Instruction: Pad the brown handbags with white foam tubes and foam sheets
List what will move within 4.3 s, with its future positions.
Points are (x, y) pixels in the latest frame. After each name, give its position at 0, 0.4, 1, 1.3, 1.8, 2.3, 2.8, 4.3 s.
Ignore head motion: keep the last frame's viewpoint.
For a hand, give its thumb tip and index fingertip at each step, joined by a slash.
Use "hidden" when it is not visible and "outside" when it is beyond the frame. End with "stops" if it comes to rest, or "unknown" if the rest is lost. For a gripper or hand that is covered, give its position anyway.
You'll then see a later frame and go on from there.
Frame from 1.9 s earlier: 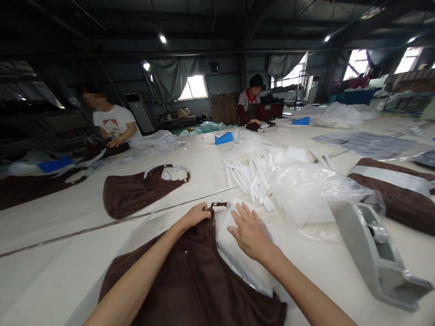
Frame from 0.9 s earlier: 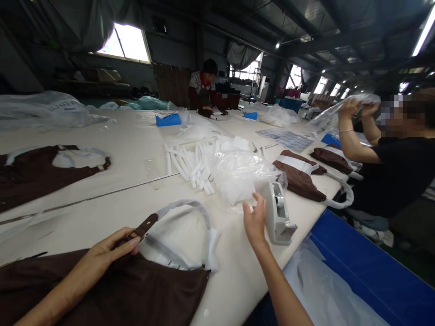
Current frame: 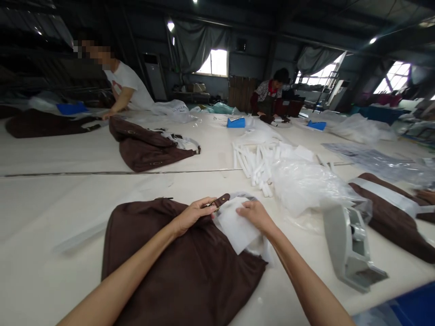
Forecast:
brown handbag: (180, 267) (183, 266) (180, 270) (183, 280) (182, 286) (177, 277) (184, 259) (179, 242)
small square foam sheet: (236, 224) (228, 220) (219, 205) (220, 205) (222, 209) (221, 204) (222, 207) (223, 212)
left hand: (218, 208)/(218, 209) (217, 206)/(215, 210) (220, 209)/(212, 205) (220, 212)/(213, 197) (221, 215)/(216, 204) (220, 214)/(216, 208) (218, 205)/(212, 209) (212, 217)/(219, 217)
right hand: (235, 210)/(240, 214) (236, 213)/(233, 211) (226, 205)/(230, 201) (228, 205)/(233, 200) (241, 220)/(238, 203) (228, 209)/(230, 211) (228, 205)/(230, 209) (235, 206)/(226, 215)

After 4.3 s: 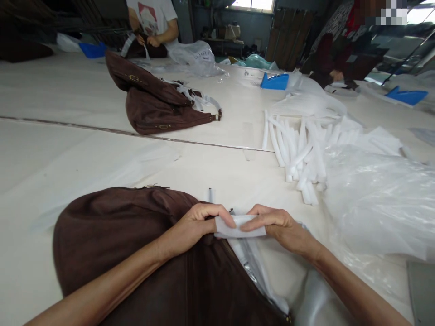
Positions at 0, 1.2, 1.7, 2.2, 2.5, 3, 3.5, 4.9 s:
brown handbag: (163, 267) hidden hidden (218, 259) (162, 287) (161, 278) (165, 279) (251, 270)
small square foam sheet: (239, 226) hidden hidden (231, 191) (241, 205) (241, 206) (237, 206) hidden
right hand: (262, 228)/(244, 232) outside outside outside outside (238, 226)/(241, 237) (235, 231)/(236, 235) (285, 273)/(285, 262)

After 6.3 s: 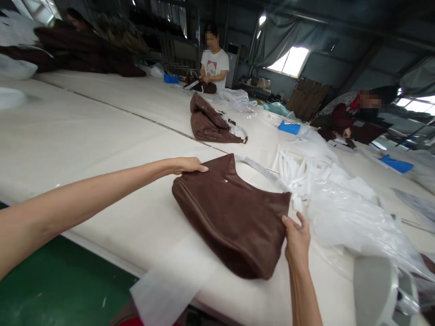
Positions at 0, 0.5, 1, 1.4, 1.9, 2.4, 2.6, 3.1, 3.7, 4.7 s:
small square foam sheet: (239, 158) (229, 159) stops
left hand: (209, 170)/(201, 177) (205, 222)/(219, 208) (208, 221)/(225, 207) (198, 204)/(197, 211) (185, 204)/(192, 209) (212, 217)/(221, 201) (181, 193)/(189, 180) (185, 209)/(188, 194) (181, 182)/(185, 174) (180, 158)/(181, 155)
right hand: (283, 214)/(294, 213) (240, 281)/(232, 261) (257, 250)/(265, 226) (266, 262)/(247, 246) (218, 235)/(215, 226) (212, 251)/(203, 233) (216, 249)/(209, 223) (207, 219)/(201, 198) (194, 232)/(185, 233) unknown

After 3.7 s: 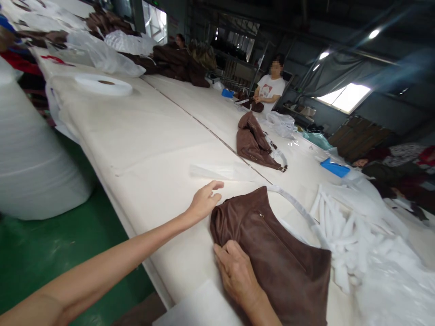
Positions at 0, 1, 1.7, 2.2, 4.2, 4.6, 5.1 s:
brown handbag: (272, 254) (262, 247) (262, 247) (266, 243) hidden hidden (261, 235)
folded white foam sheet: (223, 173) (223, 173) (227, 172) (231, 295) hidden hidden (258, 286)
left hand: (225, 198)/(229, 190) (225, 170)/(226, 166) (211, 160)/(216, 161) (247, 277)/(242, 281) unknown

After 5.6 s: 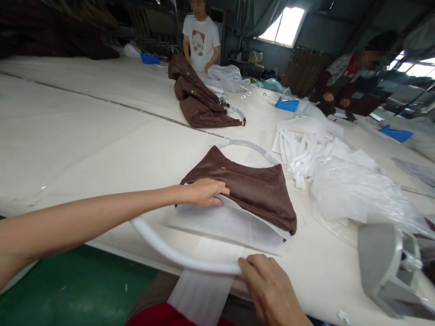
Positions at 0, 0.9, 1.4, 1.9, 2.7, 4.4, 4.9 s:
brown handbag: (241, 190) (245, 192) (244, 189) (239, 184) (235, 193) (232, 198) (232, 198)
folded white foam sheet: (231, 225) (227, 226) (233, 221) (226, 220) (225, 232) hidden hidden
white foam tube: (187, 260) (245, 219) (236, 222) (228, 211) (218, 228) hidden hidden
long white foam strip: (203, 290) (203, 290) (203, 290) (203, 290) (203, 290) (250, 148) (251, 149)
left hand: (220, 204)/(224, 202) (222, 206)/(221, 205) (220, 206)/(226, 203) (217, 211)/(225, 204) (210, 218)/(217, 214) (227, 219)/(240, 214) unknown
right hand: (254, 269)/(242, 256) (286, 251)/(279, 237) (286, 251)/(279, 238) (265, 228)/(260, 220) (259, 240)/(243, 229) (254, 154)/(258, 151) (250, 151)/(252, 148)

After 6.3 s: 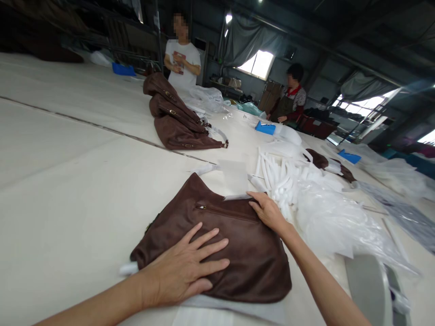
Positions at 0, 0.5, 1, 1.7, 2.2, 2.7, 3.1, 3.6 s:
long white foam strip: (233, 178) (234, 183) (241, 175) (231, 228) (234, 232) outside outside (228, 256)
left hand: (205, 280)/(229, 266) (207, 280)/(230, 262) (204, 283)/(229, 263) (212, 286)/(230, 266) (212, 284)/(226, 256) (211, 282)/(227, 257) (210, 282)/(224, 259) (201, 269)/(219, 259)
right hand: (252, 202)/(246, 193) (242, 186)/(240, 185) (239, 179)/(240, 179) (252, 243)/(222, 232) (240, 257)/(224, 245) outside outside (232, 242)/(234, 252)

